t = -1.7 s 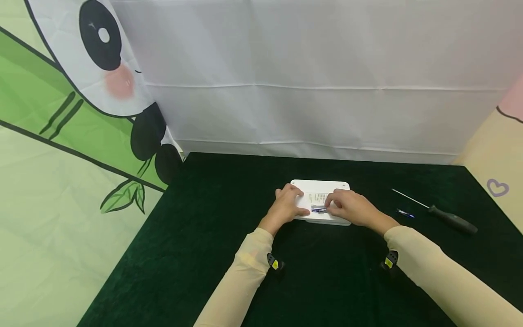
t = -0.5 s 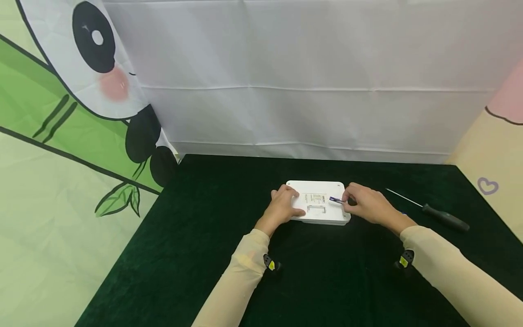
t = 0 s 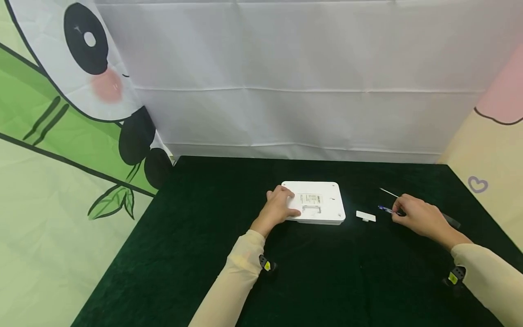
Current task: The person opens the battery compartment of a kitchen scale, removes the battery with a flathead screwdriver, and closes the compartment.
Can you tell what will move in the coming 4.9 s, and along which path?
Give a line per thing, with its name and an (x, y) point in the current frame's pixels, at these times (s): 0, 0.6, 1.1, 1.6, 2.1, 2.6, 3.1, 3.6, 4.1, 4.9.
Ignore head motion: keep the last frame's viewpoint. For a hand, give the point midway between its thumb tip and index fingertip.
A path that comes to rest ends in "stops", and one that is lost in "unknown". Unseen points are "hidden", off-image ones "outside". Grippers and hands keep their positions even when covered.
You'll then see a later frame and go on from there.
white battery compartment cover: (366, 216) (366, 216) (365, 216) (363, 215) (361, 210) (318, 209) (310, 210) stops
left hand: (289, 203) (289, 203) (289, 203) (289, 203) (289, 203) (290, 203) (289, 204) (289, 204) (289, 204) (272, 195)
right hand: (384, 213) (388, 218) (367, 219) (361, 221) (358, 218) (317, 214) (307, 215) (306, 215) (303, 199) (335, 201)

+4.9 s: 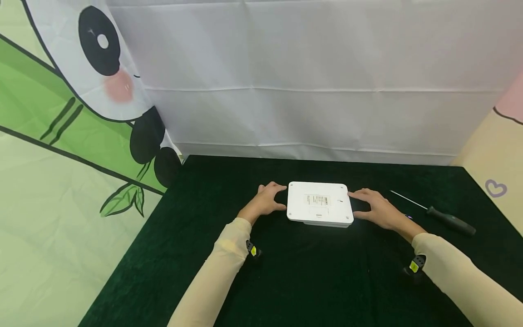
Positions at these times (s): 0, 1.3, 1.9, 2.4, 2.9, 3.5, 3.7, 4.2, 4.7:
white kitchen scale: (320, 203) (324, 200) (327, 189) (324, 186) (322, 183) (322, 188) (322, 192) (324, 202) (324, 202)
white battery compartment cover: (319, 213) (323, 200) hidden hidden hidden hidden hidden hidden hidden
left hand: (279, 196) (282, 198) (287, 189) (285, 182) (283, 180) (284, 187) (285, 191) (288, 200) (289, 186)
right hand: (343, 203) (347, 199) (350, 186) (348, 185) (344, 185) (343, 191) (343, 195) (341, 206) (341, 212)

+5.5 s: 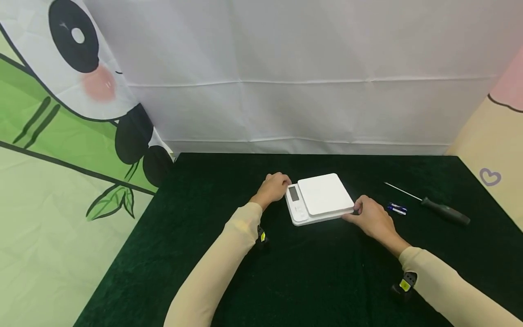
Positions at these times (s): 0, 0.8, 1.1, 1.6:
left hand: (281, 184) (278, 197) (278, 202) (281, 206)
right hand: (341, 212) (339, 210) (335, 209) (333, 206)

